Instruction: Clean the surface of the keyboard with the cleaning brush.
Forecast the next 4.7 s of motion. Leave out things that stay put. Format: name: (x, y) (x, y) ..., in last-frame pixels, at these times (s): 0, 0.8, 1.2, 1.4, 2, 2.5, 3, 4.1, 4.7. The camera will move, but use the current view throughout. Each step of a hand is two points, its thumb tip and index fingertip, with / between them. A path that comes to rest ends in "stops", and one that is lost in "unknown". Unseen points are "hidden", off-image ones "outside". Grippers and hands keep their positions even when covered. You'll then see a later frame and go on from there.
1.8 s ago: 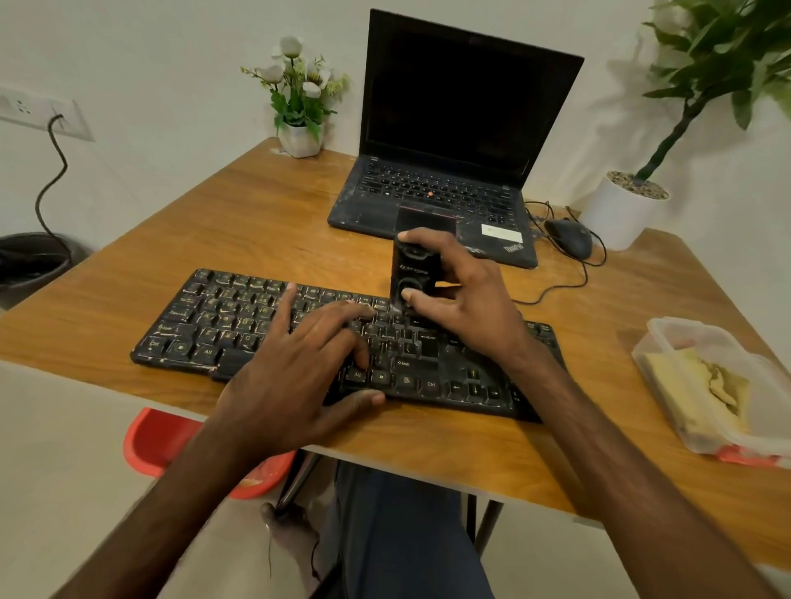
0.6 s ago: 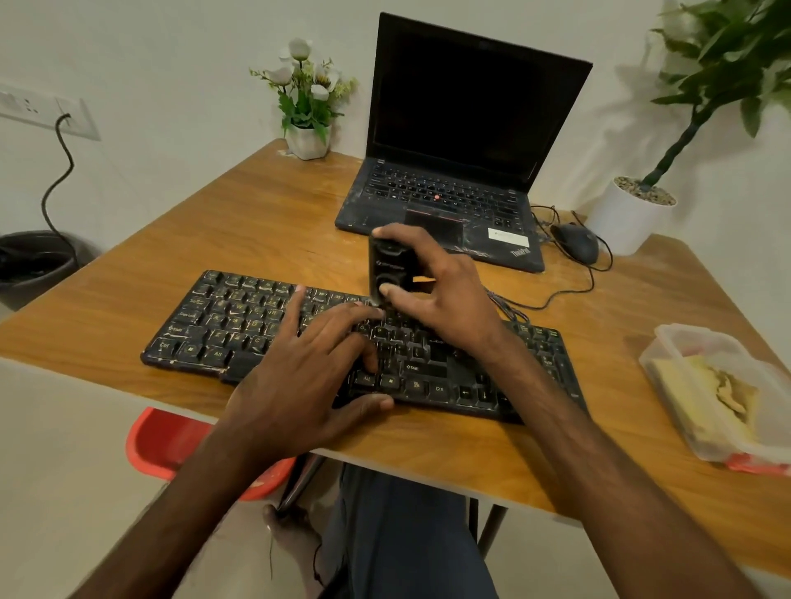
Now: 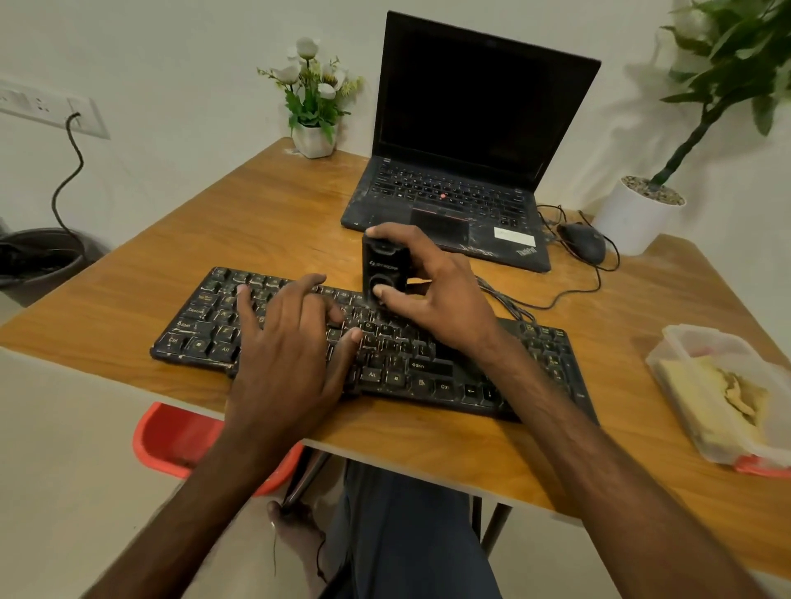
black cleaning brush: (384, 269) (420, 254) (399, 264) (432, 261) (474, 267) (442, 262) (430, 279) (429, 282) (433, 305)
left hand: (353, 328)/(332, 324) (358, 333)/(335, 342) (358, 331)/(335, 341) (355, 331)/(334, 342) (351, 331)/(330, 341) (351, 332)/(333, 341) (357, 331)/(334, 343) (350, 330)/(332, 339) (347, 329)/(331, 336)
right hand: (379, 288)/(379, 227) (410, 270)/(421, 212) (393, 281)/(400, 221) (421, 276)/(429, 218) (458, 282)/(470, 225) (433, 275)/(454, 216) (419, 290)/(440, 250) (413, 308)/(422, 232) (422, 325)/(430, 253)

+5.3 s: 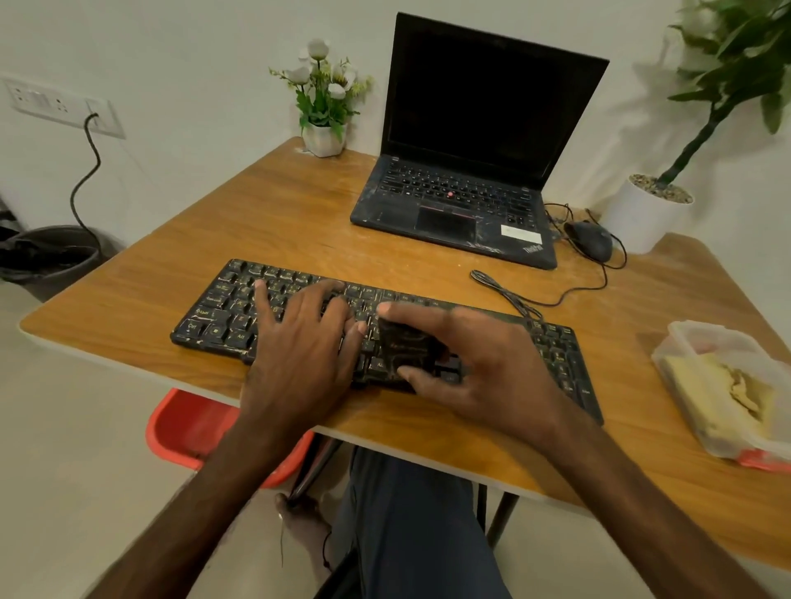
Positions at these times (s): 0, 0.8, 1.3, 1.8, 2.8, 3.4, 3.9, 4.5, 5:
black cleaning brush: (405, 347) (428, 367) (425, 359) (390, 346) (409, 310) (388, 339) (430, 281) (426, 280) (421, 294)
right hand: (406, 369)/(394, 300) (431, 388)/(407, 316) (417, 383)/(403, 307) (387, 372)/(376, 297) (399, 329)/(394, 259) (386, 359)/(372, 287) (418, 299)/(430, 229) (416, 302)/(423, 232) (414, 312)/(424, 240)

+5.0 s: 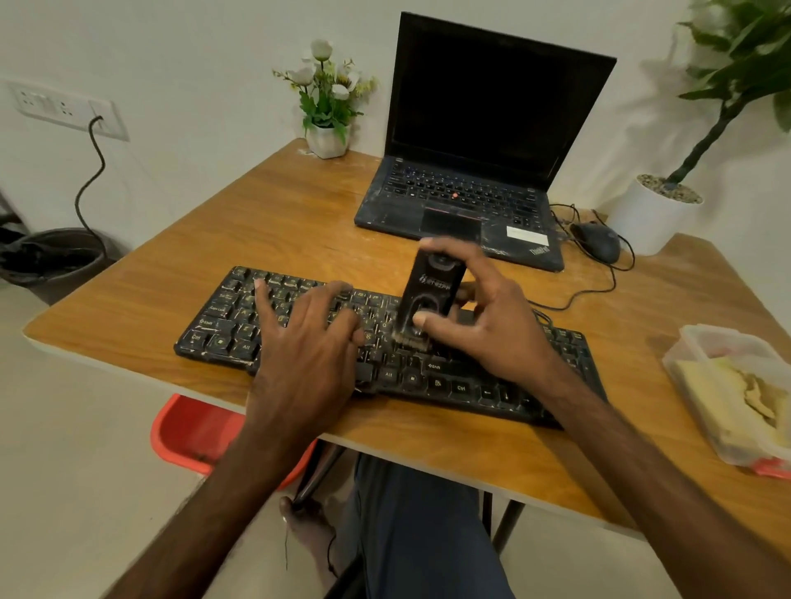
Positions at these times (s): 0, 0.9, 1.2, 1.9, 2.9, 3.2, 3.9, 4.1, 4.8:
black cleaning brush: (428, 299) (393, 328) (403, 302) (418, 280) (403, 301) (407, 296) (407, 304) (429, 287) (424, 335)
right hand: (420, 317)/(431, 244) (388, 348)/(385, 271) (396, 318)/(397, 245) (408, 298)/(416, 227) (396, 318)/(399, 247) (400, 313)/(403, 242) (400, 323)/(405, 250) (419, 305)/(427, 235) (421, 358)/(425, 282)

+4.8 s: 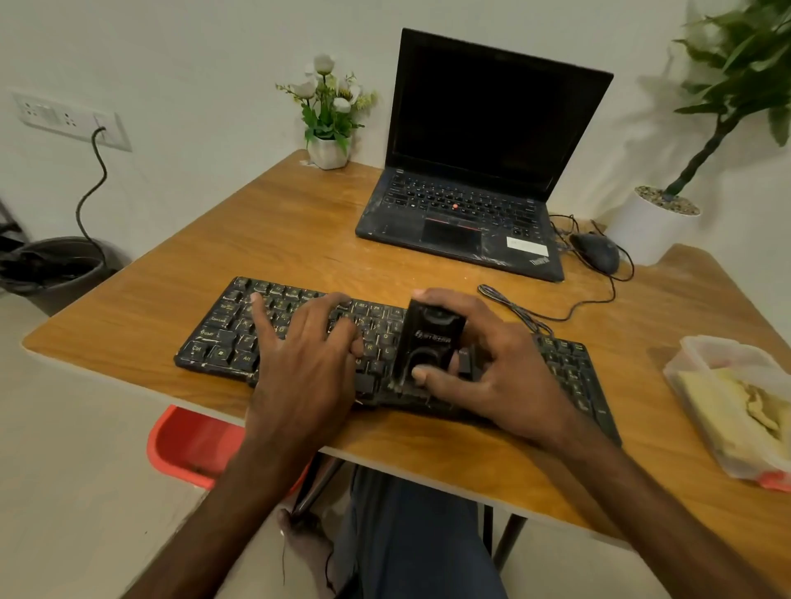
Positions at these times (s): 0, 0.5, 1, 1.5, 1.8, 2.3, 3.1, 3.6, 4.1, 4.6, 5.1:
black cleaning brush: (426, 347) (429, 320) (434, 322) (409, 344) (406, 373) (408, 394) (330, 365) (320, 387) (282, 354) (289, 345) (304, 348)
black external keyboard: (393, 353) (393, 353) (402, 355) (409, 352) (410, 353) (407, 353) (411, 353) stops
left hand: (342, 342)/(348, 355) (300, 317)/(311, 309) (258, 332)/(255, 274) (261, 418)/(248, 268) (264, 416)/(249, 267) (259, 413)/(246, 268) (259, 413)/(250, 275) stops
right hand: (423, 370)/(428, 293) (419, 335)/(441, 264) (420, 341)/(457, 269) (396, 376)/(423, 290) (397, 408)/(407, 318) (409, 425)/(403, 343) (325, 396)/(320, 312) (323, 417)/(307, 341) (278, 382)/(270, 295) (284, 370)/(276, 287) (297, 373)/(285, 285)

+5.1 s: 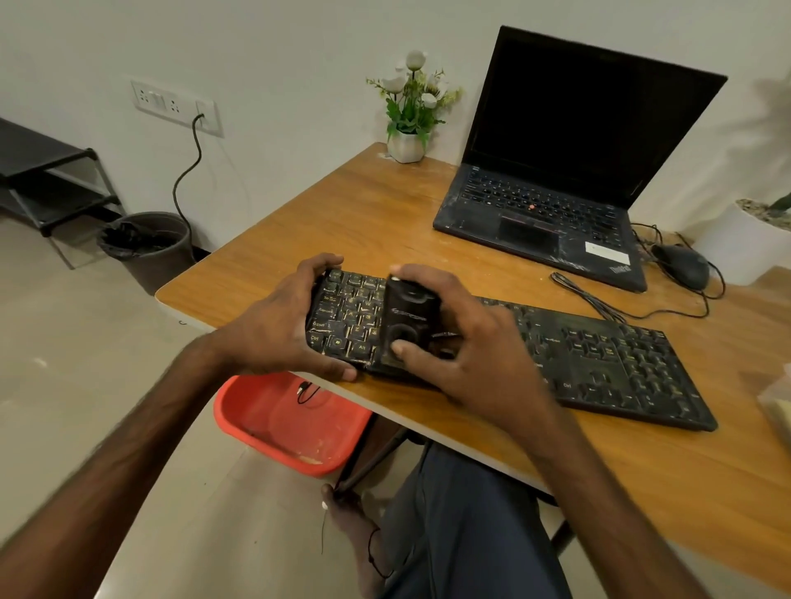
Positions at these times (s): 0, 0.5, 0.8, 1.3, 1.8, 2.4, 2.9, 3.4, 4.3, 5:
black cleaning brush: (407, 325) (358, 347) (430, 338) (389, 338) (451, 343) (446, 370) (428, 380) (408, 375) (469, 355) (387, 354)
black external keyboard: (497, 345) (494, 345) (491, 344) (496, 345) (502, 345) (517, 352) (518, 350) (516, 350) (508, 348) (505, 350)
right hand: (396, 348)/(398, 265) (358, 372)/(343, 296) (422, 367)/(422, 284) (384, 365)/(378, 282) (437, 370)/(451, 286) (435, 398)/(444, 323) (424, 404)/(425, 343) (402, 403)/(412, 340) (447, 378)/(481, 308) (370, 388)/(393, 312)

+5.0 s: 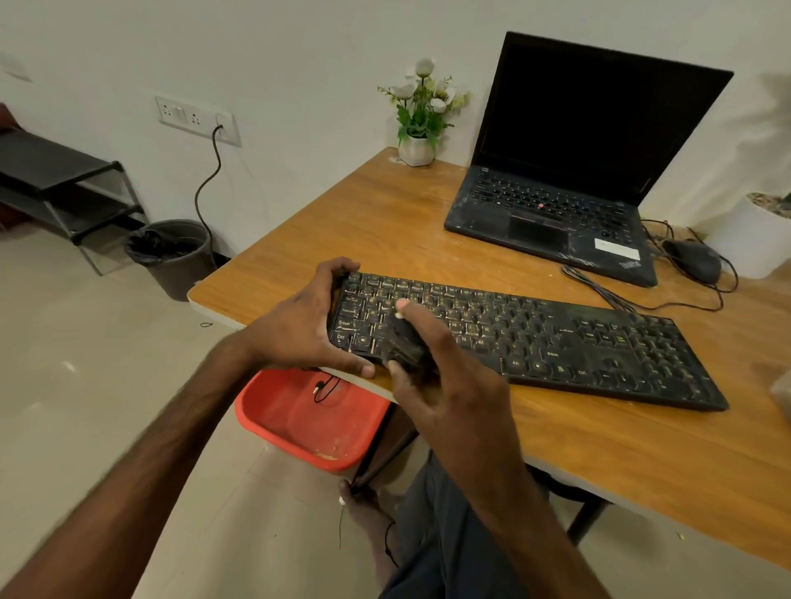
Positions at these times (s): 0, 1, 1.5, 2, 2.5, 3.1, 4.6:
black cleaning brush: (403, 343) (332, 346) (329, 354) (339, 337) (364, 341) (400, 315) (353, 327)
left hand: (373, 375)/(360, 265) (339, 374)/(358, 266) (346, 377)/(358, 267) (343, 383)/(357, 268) (358, 381)/(360, 267) (362, 384)/(363, 265) (353, 388)/(359, 266)
right hand: (387, 376)/(408, 304) (330, 368)/(322, 306) (337, 369)/(321, 314) (328, 354)/(318, 282) (356, 364)/(357, 293) (386, 335)/(399, 266) (348, 341)/(341, 270)

